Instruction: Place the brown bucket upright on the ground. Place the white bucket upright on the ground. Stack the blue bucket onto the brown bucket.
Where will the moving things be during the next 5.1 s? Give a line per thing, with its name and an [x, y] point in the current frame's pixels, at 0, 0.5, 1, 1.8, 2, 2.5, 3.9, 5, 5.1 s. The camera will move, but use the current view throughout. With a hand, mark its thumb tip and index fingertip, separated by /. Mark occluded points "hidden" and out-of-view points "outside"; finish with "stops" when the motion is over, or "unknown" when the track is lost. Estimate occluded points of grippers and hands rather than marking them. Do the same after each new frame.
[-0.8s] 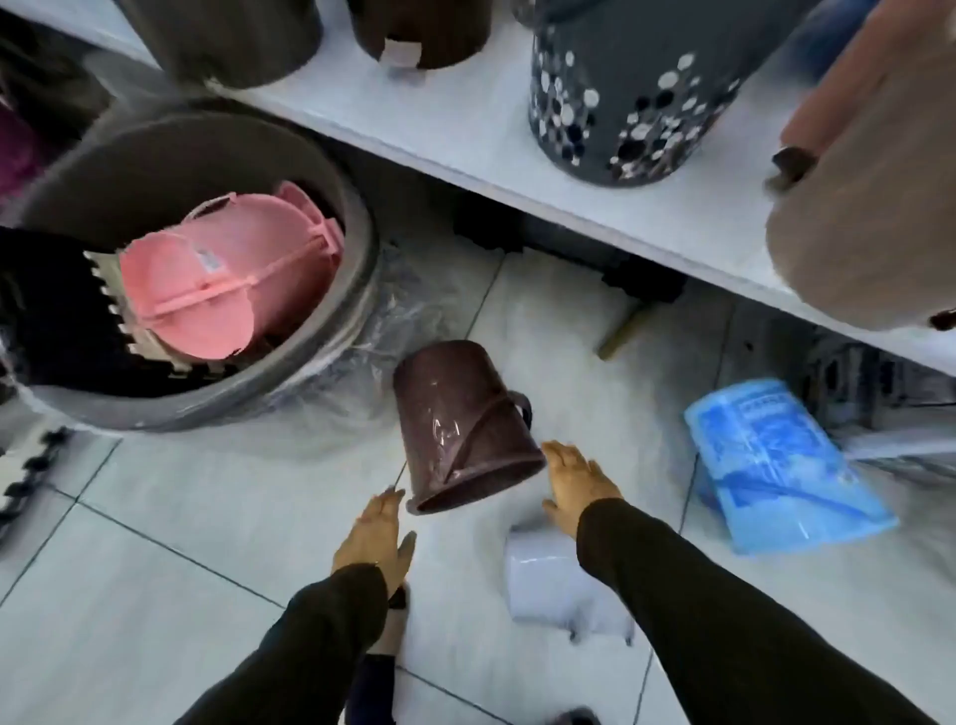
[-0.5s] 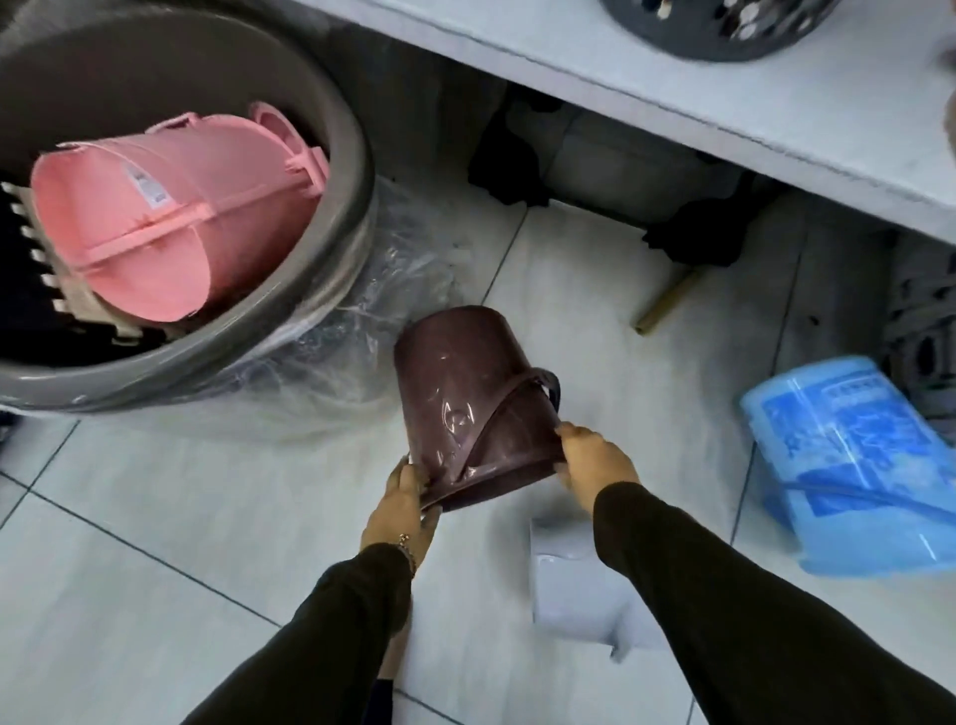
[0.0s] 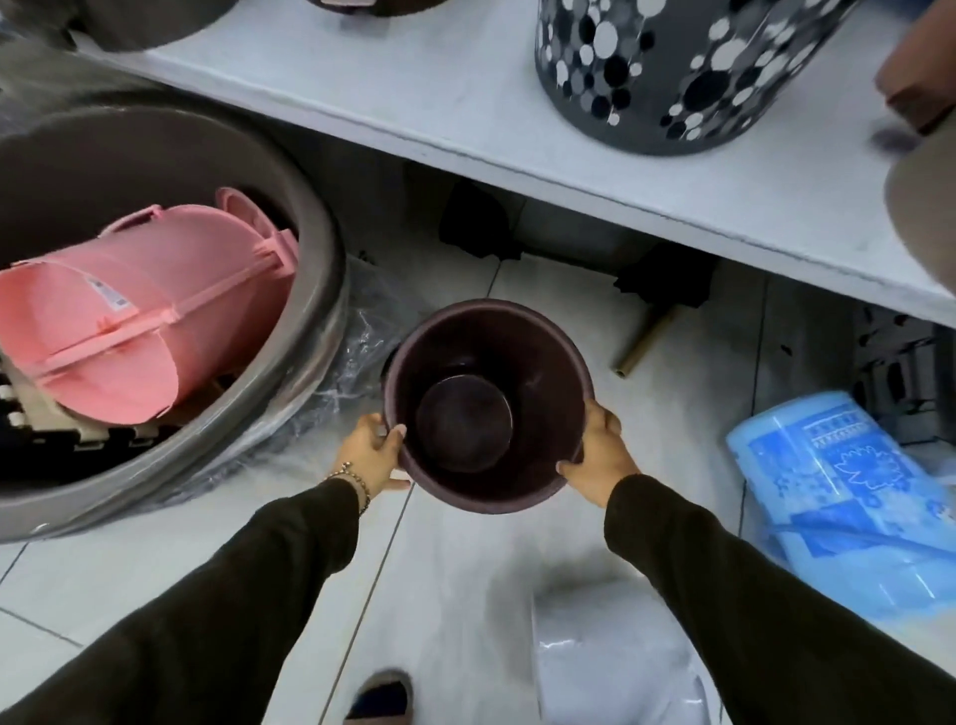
small white bucket: [615, 658] [615, 658] [615, 658] [642, 672] [653, 678] stops
blue plastic bucket: [848, 505] [848, 505] [848, 505] [848, 505] [848, 505] [848, 505] [949, 565] [587, 431] [540, 394]
left hand: [398, 431]/[390, 428] [413, 434]/[406, 389] [650, 616]/[687, 579] [576, 713]/[571, 713] outside/[592, 714] [855, 677]/[830, 610] [903, 583]/[887, 572] [365, 530]/[304, 408] [322, 471]/[274, 371]
right hand: [561, 468]/[580, 394] [586, 489]/[623, 439] outside/[733, 682] outside outside outside outside [882, 519]/[841, 561] [778, 457]/[759, 499]

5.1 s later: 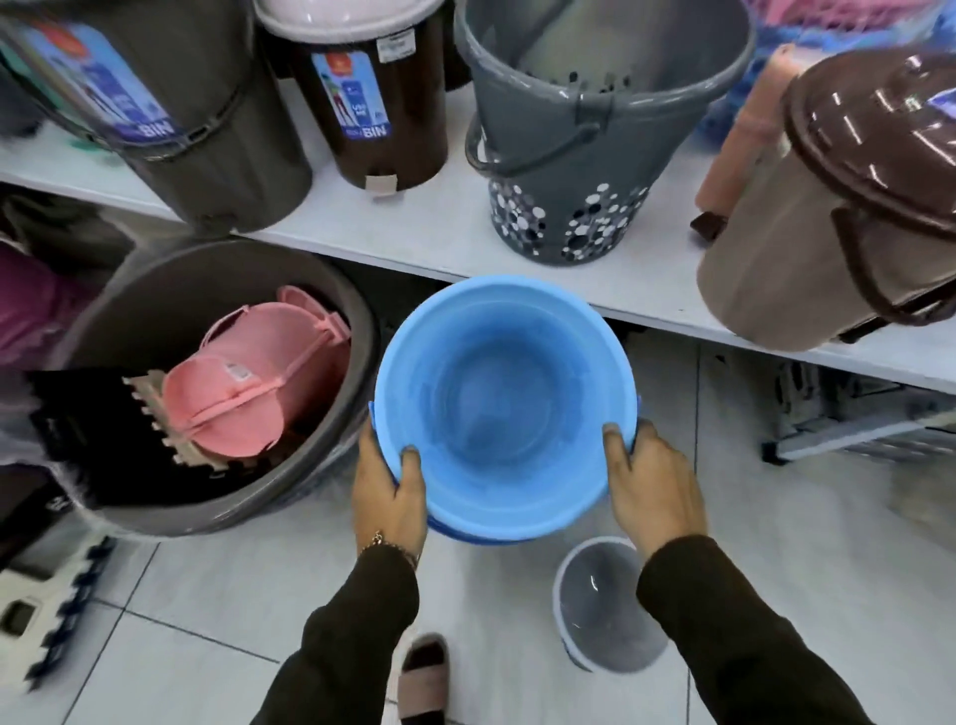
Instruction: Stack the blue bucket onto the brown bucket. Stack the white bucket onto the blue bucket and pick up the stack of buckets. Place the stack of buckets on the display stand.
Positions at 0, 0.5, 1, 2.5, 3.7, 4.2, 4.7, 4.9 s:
brown plastic bucket: hidden hidden hidden hidden hidden hidden [609, 135] outside
small white bucket: [609, 604] [609, 604] [609, 604] [511, 414] [471, 449] [494, 483] [477, 598] hidden
blue plastic bucket: [505, 407] [477, 414] [479, 430] [479, 430] [489, 455] [518, 486] [547, 561] hidden
left hand: [408, 449]/[378, 408] [431, 445]/[402, 410] [450, 486]/[434, 451] [482, 486]/[490, 485] [426, 470]/[414, 444] [420, 504]/[403, 471] [155, 661]/[211, 465] unknown
right hand: [605, 423]/[610, 446] [531, 465]/[547, 444] [575, 517]/[607, 507] [565, 474]/[644, 415] [511, 464]/[530, 453] [557, 536]/[624, 494] outside unknown

